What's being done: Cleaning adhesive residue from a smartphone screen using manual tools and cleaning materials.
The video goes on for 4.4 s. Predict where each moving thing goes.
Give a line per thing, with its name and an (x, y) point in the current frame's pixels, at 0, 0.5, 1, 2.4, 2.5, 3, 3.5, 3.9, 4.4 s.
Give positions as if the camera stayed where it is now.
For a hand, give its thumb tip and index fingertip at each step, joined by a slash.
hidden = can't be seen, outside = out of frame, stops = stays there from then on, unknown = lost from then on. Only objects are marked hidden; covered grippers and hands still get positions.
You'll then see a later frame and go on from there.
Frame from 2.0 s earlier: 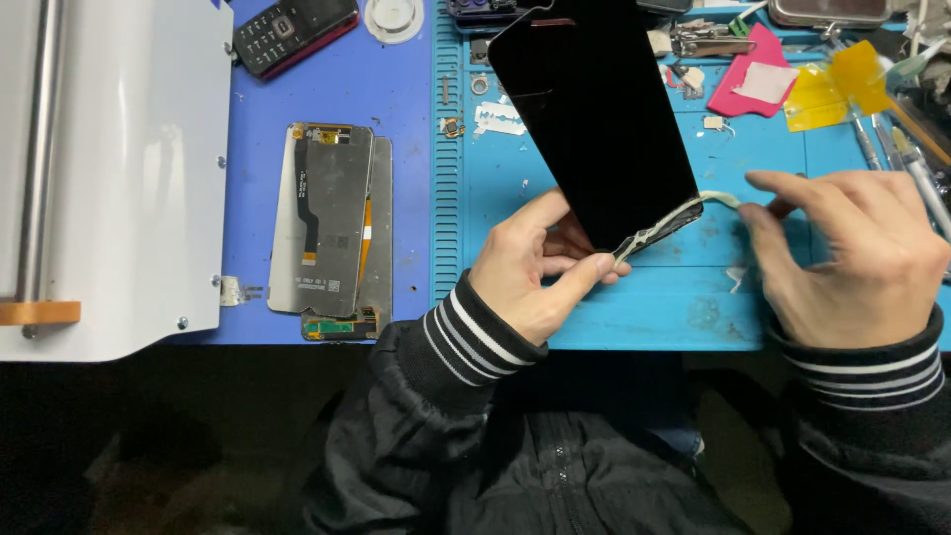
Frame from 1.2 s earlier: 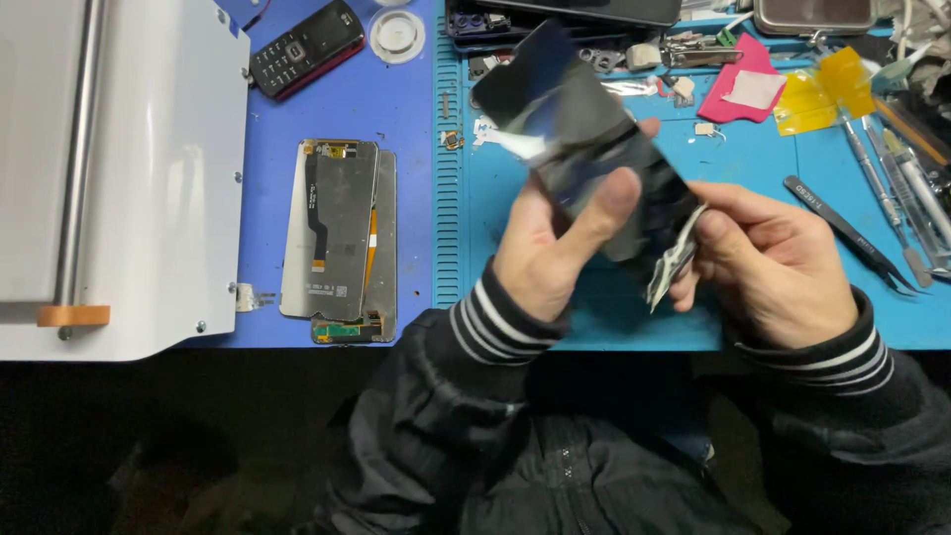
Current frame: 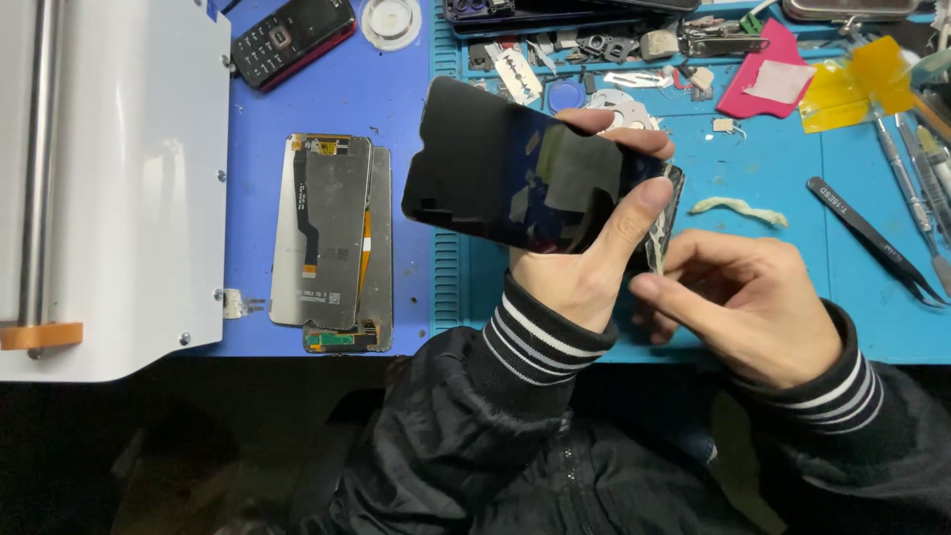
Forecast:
left hand: (660, 183)/(619, 127) (663, 191)/(637, 138) (655, 194)/(639, 151) (658, 204)/(625, 151) (657, 204)/(649, 165) (663, 208)/(618, 148) (671, 214)/(626, 152) (667, 211)/(624, 153) (663, 210)/(622, 149)
right hand: (637, 286)/(653, 304) (669, 261)/(658, 295) (682, 255)/(648, 293) (651, 266)/(652, 307) (657, 260)/(643, 312) (656, 265)/(647, 311) (650, 269)/(659, 319) (696, 252)/(656, 299) (688, 247)/(652, 317)

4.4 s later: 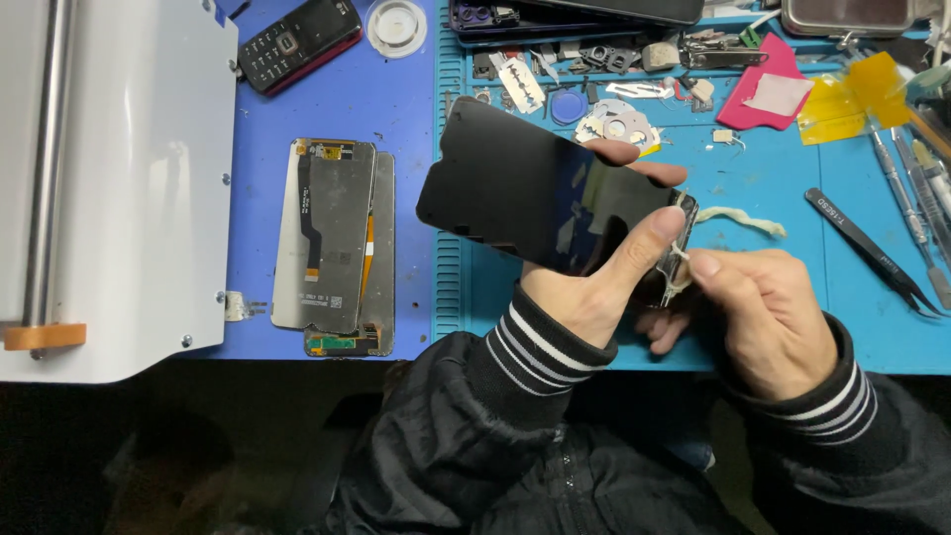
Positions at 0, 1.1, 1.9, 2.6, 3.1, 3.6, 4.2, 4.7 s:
left hand: (671, 217)/(630, 155) (666, 211)/(630, 159) (661, 212)/(636, 159) (662, 213)/(647, 162) (667, 219)/(649, 166) (667, 222)/(643, 166) stops
right hand: (693, 254)/(656, 322) (685, 259)/(675, 299) (644, 283)/(676, 304) (667, 258)/(658, 296) (660, 267)/(673, 303) (660, 280)/(673, 308) (672, 268)/(679, 311) (740, 236)/(667, 297)

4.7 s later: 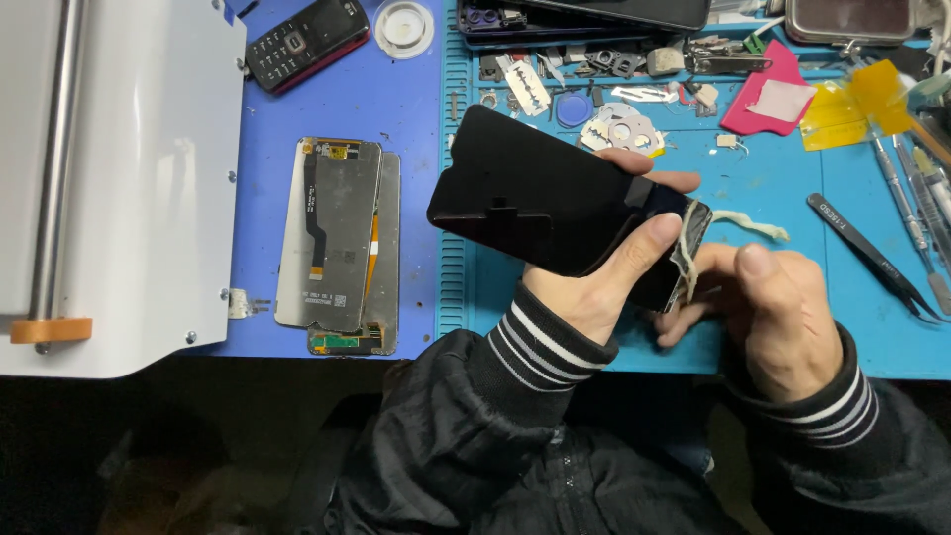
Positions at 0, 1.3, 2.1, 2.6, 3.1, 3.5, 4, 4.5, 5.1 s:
pale stringy adhesive strip: (688, 259) (687, 252) (699, 253) (697, 256) (697, 261) (699, 262) (694, 257) (693, 239) (693, 237)
left hand: (671, 218)/(645, 172) (661, 213)/(639, 172) (683, 227)/(670, 183) (679, 232)/(662, 182) (681, 233)/(664, 182) (677, 227)/(667, 184) (674, 226)/(662, 182) (668, 222)/(662, 183) (670, 221)/(674, 194)
right hand: (745, 242)/(671, 302) (778, 253)/(674, 282) (675, 265)/(691, 299) (671, 272)/(691, 308) (703, 258)/(688, 309) (735, 237)/(682, 317) (715, 240)/(677, 317) (692, 251)/(677, 304) (690, 251)/(674, 309)

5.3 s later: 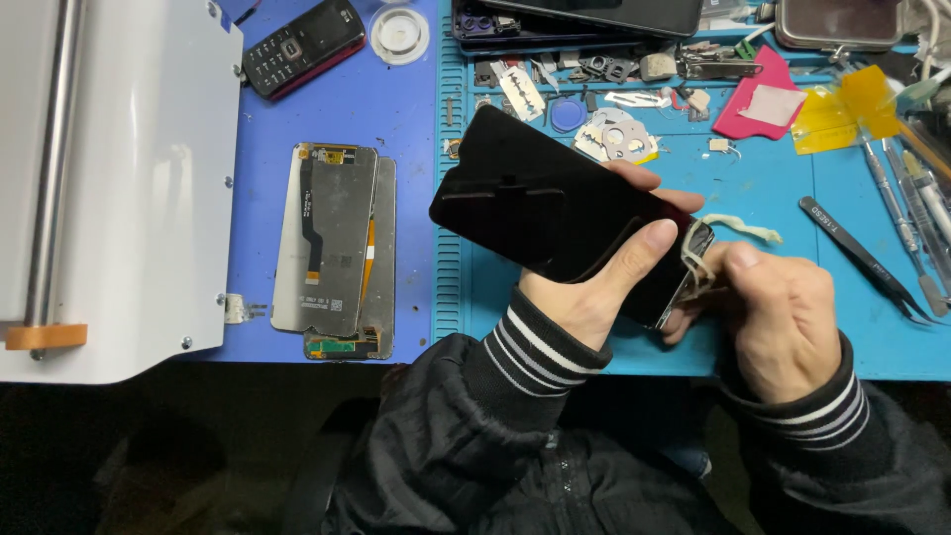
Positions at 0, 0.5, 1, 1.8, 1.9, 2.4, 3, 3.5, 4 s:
pale stringy adhesive strip: (694, 263) (695, 261) (693, 239) (706, 270) (706, 269) (701, 249) (705, 237) (704, 236) (734, 273)
right hand: (735, 244)/(673, 311) (710, 239)/(674, 328) (696, 250)/(672, 321) (748, 235)/(675, 329) (773, 242)/(676, 312) (732, 234)/(683, 317) (710, 241)/(686, 276) (698, 246)/(683, 286) (818, 259)/(683, 295)

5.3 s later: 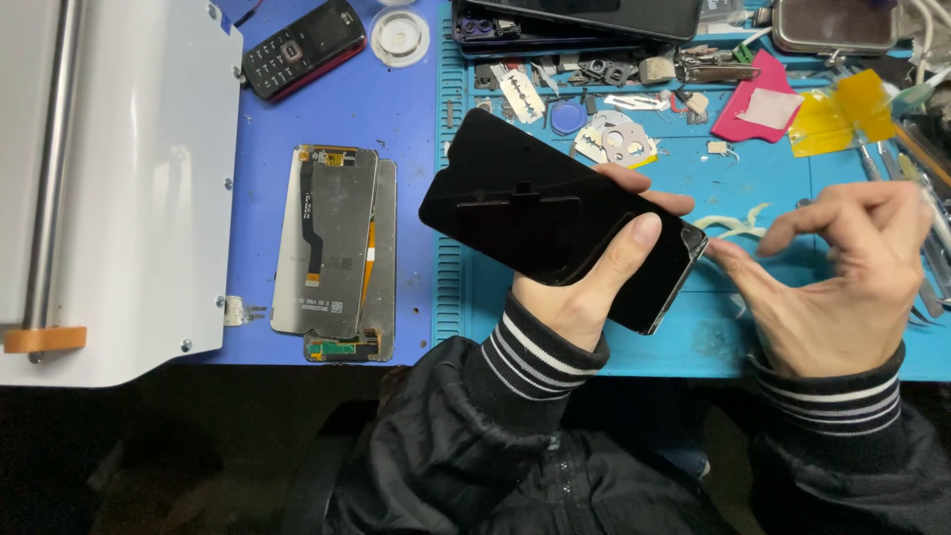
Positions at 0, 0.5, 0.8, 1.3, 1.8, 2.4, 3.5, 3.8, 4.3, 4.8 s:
black smartphone screen: (560, 218) (565, 216) (564, 216) (567, 214) (569, 214) (568, 215) (568, 216) (569, 218) (572, 219) (581, 220)
left hand: (648, 218)/(647, 189) (653, 219)/(656, 191) (655, 223)/(652, 191) (659, 224)/(663, 197) (655, 222)/(661, 193) (656, 226)/(656, 193) (655, 226)/(654, 195) (656, 228)/(654, 196) (662, 232)/(662, 197) (670, 239)/(672, 199)
right hand: (711, 230)/(781, 243) (726, 214)/(742, 233) (755, 211)/(807, 213) (695, 243)/(684, 261) (681, 251)/(696, 279) (692, 242)/(686, 274) (696, 245)/(684, 266) (755, 229)/(688, 267) (740, 225)/(684, 278) (753, 224)/(693, 289)

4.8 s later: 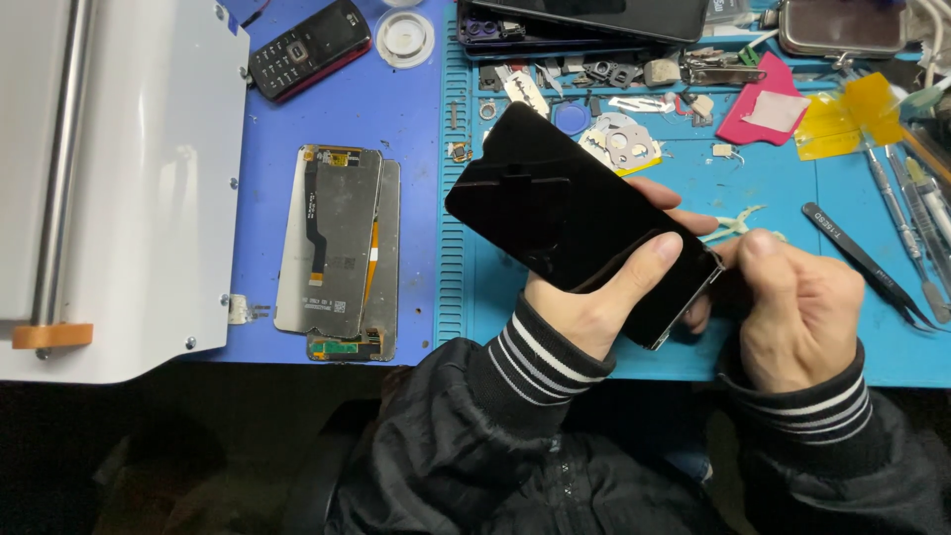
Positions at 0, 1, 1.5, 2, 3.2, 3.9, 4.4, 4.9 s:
right hand: (754, 227)/(694, 292) (727, 229)/(698, 304) (720, 232)/(696, 290) (712, 232)/(701, 297) (725, 239)/(718, 258) (745, 226)/(717, 261) (786, 213)/(720, 249) (778, 212)/(733, 256)

